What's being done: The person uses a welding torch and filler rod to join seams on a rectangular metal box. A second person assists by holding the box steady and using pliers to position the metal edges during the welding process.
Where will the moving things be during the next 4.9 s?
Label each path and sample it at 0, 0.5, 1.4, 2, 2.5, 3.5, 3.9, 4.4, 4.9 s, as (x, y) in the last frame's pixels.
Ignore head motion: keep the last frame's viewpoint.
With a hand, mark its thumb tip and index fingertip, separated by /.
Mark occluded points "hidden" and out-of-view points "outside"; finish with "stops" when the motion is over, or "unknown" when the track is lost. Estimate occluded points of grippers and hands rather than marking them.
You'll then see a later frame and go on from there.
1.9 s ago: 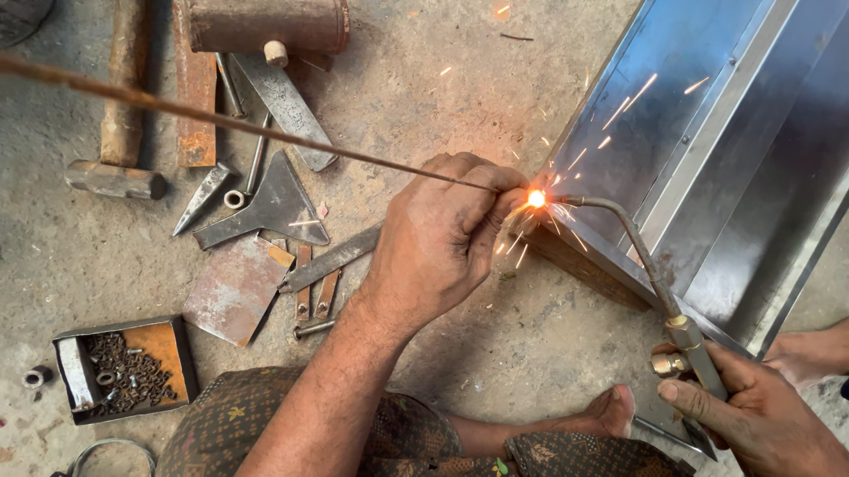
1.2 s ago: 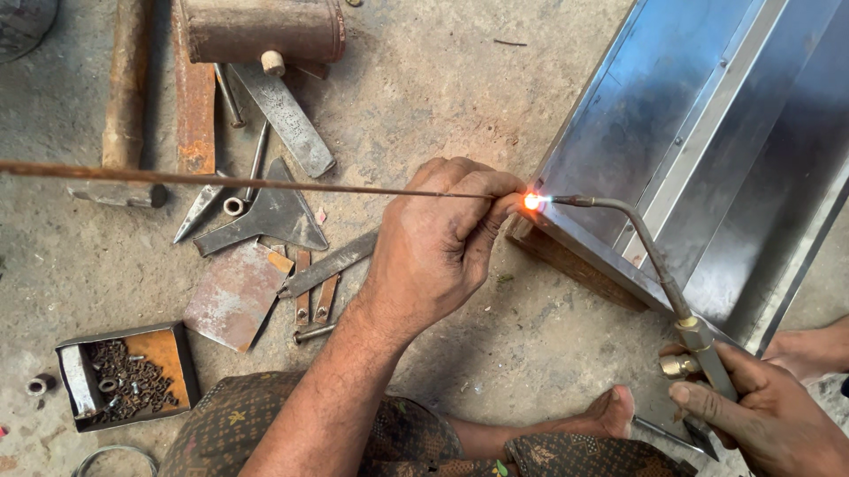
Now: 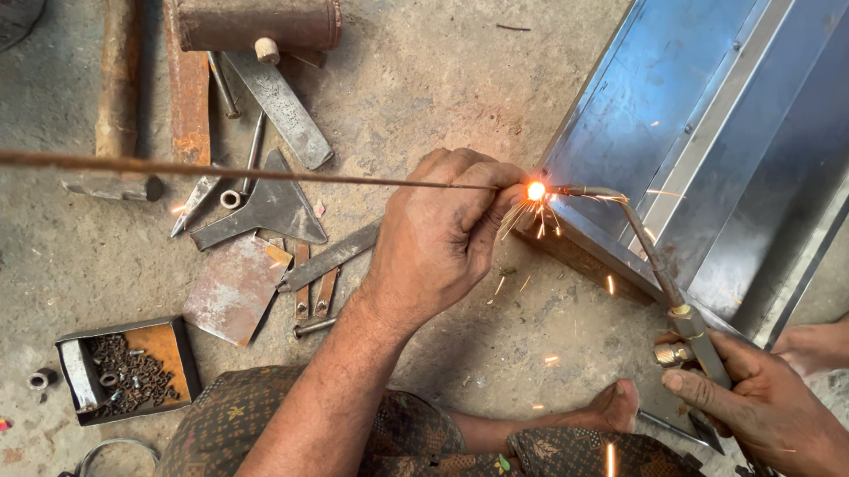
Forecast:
gas welding torch: (681, 313) (702, 321) (682, 312) (677, 309) (679, 310) (682, 312) (681, 311) (676, 310) (674, 310)
long thin filler rod: (305, 178) (344, 136) (311, 208) (316, 206) (318, 210) (321, 222) (320, 217) (321, 210) (318, 209)
left hand: (515, 196)/(524, 180) (508, 182)/(508, 166) (516, 192)/(533, 173) (519, 197)/(541, 176) (519, 194)/(530, 173) (509, 182)/(520, 164) (522, 189)/(533, 172) stops
right hand: (670, 373)/(678, 358) (693, 385)/(691, 361) (674, 375)/(676, 356) (668, 369)/(673, 358) (668, 372)/(672, 358) (675, 374)/(672, 350) (667, 371)/(674, 355) stops

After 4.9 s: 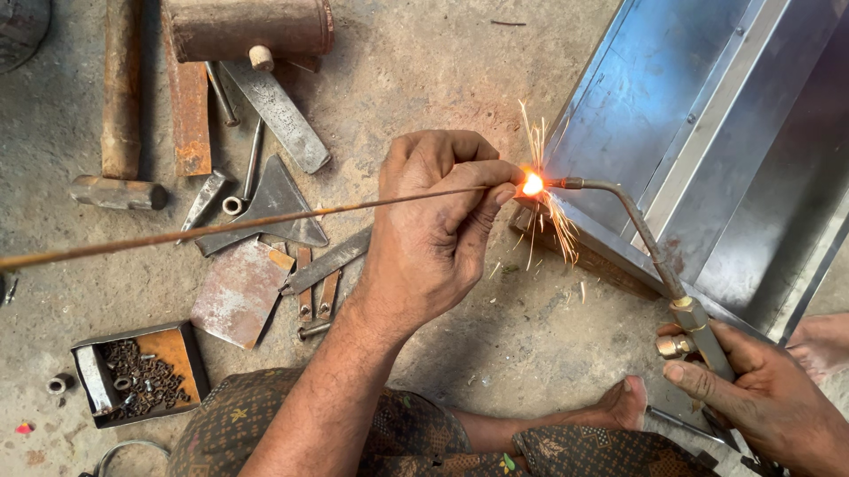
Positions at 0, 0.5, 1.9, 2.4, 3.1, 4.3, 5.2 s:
gas welding torch: (682, 305) (682, 305) (818, 406) (692, 378) (683, 374) (654, 375) (650, 373)
long thin filler rod: (305, 215) (307, 222) (283, 144) (289, 173) (281, 190) stops
left hand: (507, 192)/(516, 175) (492, 182)/(503, 165) (365, 204)/(382, 188) (369, 204)/(383, 196) (363, 210)/(378, 200) stops
right hand: (671, 366)/(677, 350) (666, 362)/(674, 347) outside/(791, 441) (632, 448)/(689, 438) (633, 449)/(690, 436) (599, 441)/(662, 429) (600, 438)/(659, 429)

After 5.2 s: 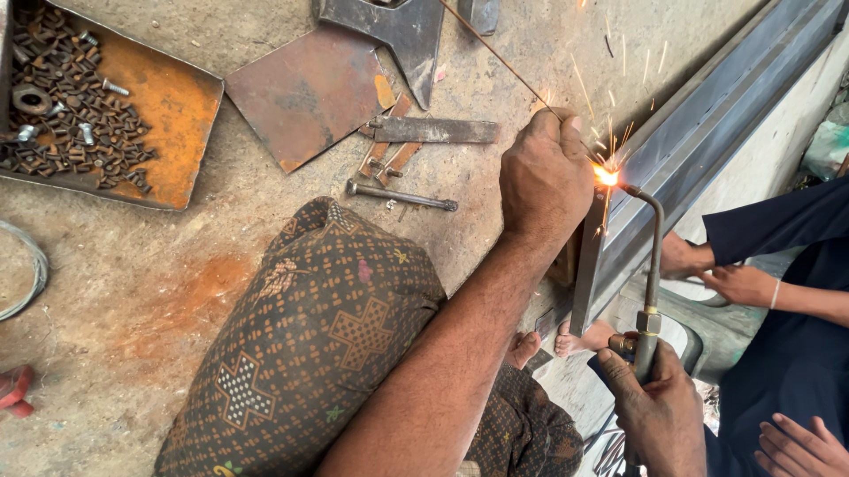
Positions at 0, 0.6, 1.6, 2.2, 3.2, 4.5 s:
long thin filler rod: (468, 27) (473, 27) (474, 26) (480, 27) (484, 33) (491, 38)
right hand: (600, 350)/(621, 352) (601, 349)/(619, 350) (595, 347)/(614, 347) (595, 349)/(613, 349) (594, 353)/(610, 347) (590, 347)/(604, 345)

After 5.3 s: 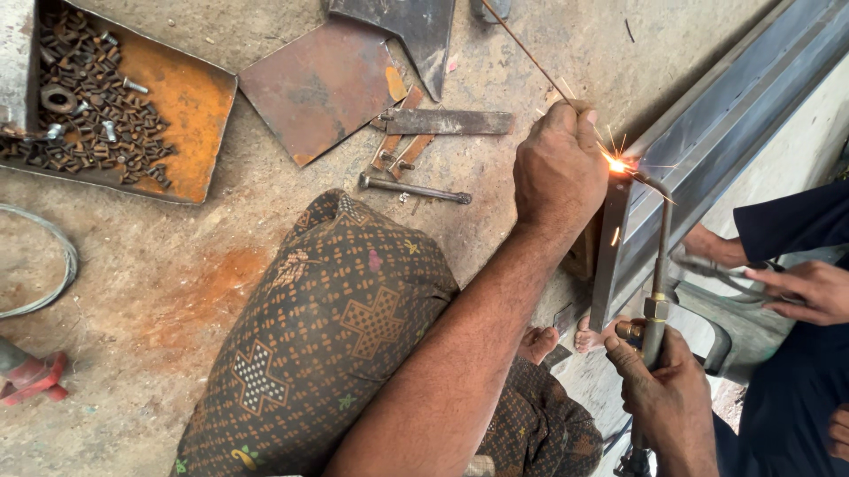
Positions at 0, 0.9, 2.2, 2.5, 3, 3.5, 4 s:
long thin filler rod: (504, 24) (506, 27) (512, 27) (515, 31) (519, 34) (524, 34) (529, 37)

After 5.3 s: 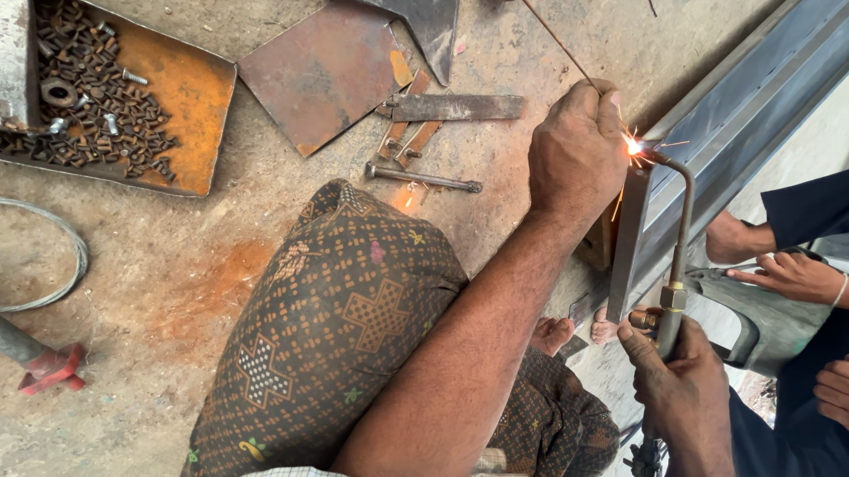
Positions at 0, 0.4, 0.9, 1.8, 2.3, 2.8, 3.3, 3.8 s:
gas welding torch: (674, 293) (671, 293) (668, 291) (670, 289) (672, 289) (668, 293) (753, 332) (674, 335)
long thin filler rod: (539, 19) (542, 18) (543, 17) (539, 18) (543, 22) (544, 24) (522, 22) hidden
left hand: (619, 84)/(615, 81) (619, 83)/(612, 83) (621, 79)/(614, 81) (620, 76)/(616, 72) (617, 84)/(613, 81) (616, 90)/(611, 86) (620, 73)/(618, 69) (626, 206)/(619, 192)
right hand: (623, 329)/(642, 330) (621, 330)/(638, 326) (618, 329)/(636, 325) (618, 326)/(637, 328) (621, 331)/(640, 328) (618, 331)/(637, 329) (716, 365)/(700, 357) (665, 357)/(647, 347)

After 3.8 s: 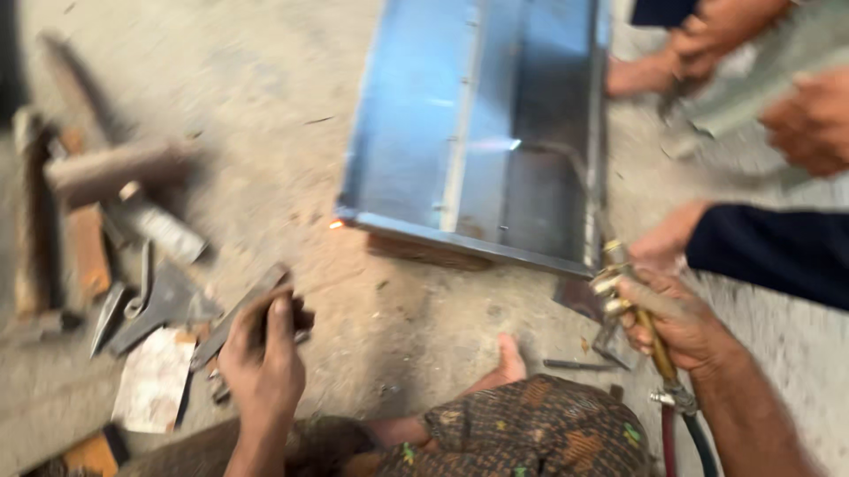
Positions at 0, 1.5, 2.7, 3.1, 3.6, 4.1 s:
gas welding torch: (616, 254) (671, 454) (668, 446) (667, 432) (653, 429) (650, 420)
long thin filler rod: hidden hidden (367, 359) (416, 246) (404, 317) (396, 334)
rectangular sheet metal box: (484, 113) (476, 117) (536, 192) stops
left hand: (282, 305)/(286, 294) (421, 184)/(424, 207) (515, 334)/(521, 322) (520, 263)/(527, 259) (500, 314)/(506, 302) (509, 315)/(514, 303)
right hand: (626, 284)/(607, 289) (644, 462)/(641, 452) outside outside/(651, 464) outside/(642, 468) (644, 470)/(637, 455)

